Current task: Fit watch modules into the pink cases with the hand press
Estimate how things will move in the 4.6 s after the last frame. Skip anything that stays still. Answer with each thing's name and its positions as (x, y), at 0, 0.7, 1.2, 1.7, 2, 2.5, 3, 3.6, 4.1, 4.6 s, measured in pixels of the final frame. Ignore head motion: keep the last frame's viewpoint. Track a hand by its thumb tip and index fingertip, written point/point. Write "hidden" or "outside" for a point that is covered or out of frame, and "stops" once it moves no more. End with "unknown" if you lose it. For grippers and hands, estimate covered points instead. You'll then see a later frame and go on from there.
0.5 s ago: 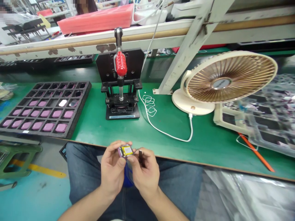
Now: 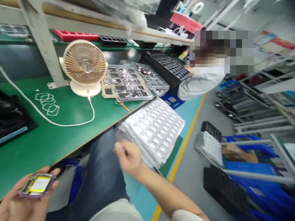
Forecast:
pink watch case with yellow-edged module: (38, 185) (81, 174) (55, 178) (29, 193) (29, 195) (32, 190) (19, 204) outside outside outside
pink watch back cover: hidden hidden (56, 170) (39, 185) (35, 188) (35, 185) (20, 201) outside outside outside
black tweezers: (125, 152) (160, 125) (78, 175) (65, 182) (64, 190) (59, 201) (41, 210) hidden hidden hidden
left hand: (28, 179)/(30, 177) (79, 172)/(78, 160) (58, 182)/(50, 166) (35, 200)/(28, 180) (34, 203)/(26, 181) (30, 200)/(25, 180) (12, 206)/(6, 199) outside outside outside
right hand: (116, 143)/(116, 150) (156, 128)/(158, 129) (65, 173)/(58, 175) (47, 188)/(37, 186) (49, 188)/(34, 194) (58, 183)/(32, 193) (33, 200)/(38, 203) unknown

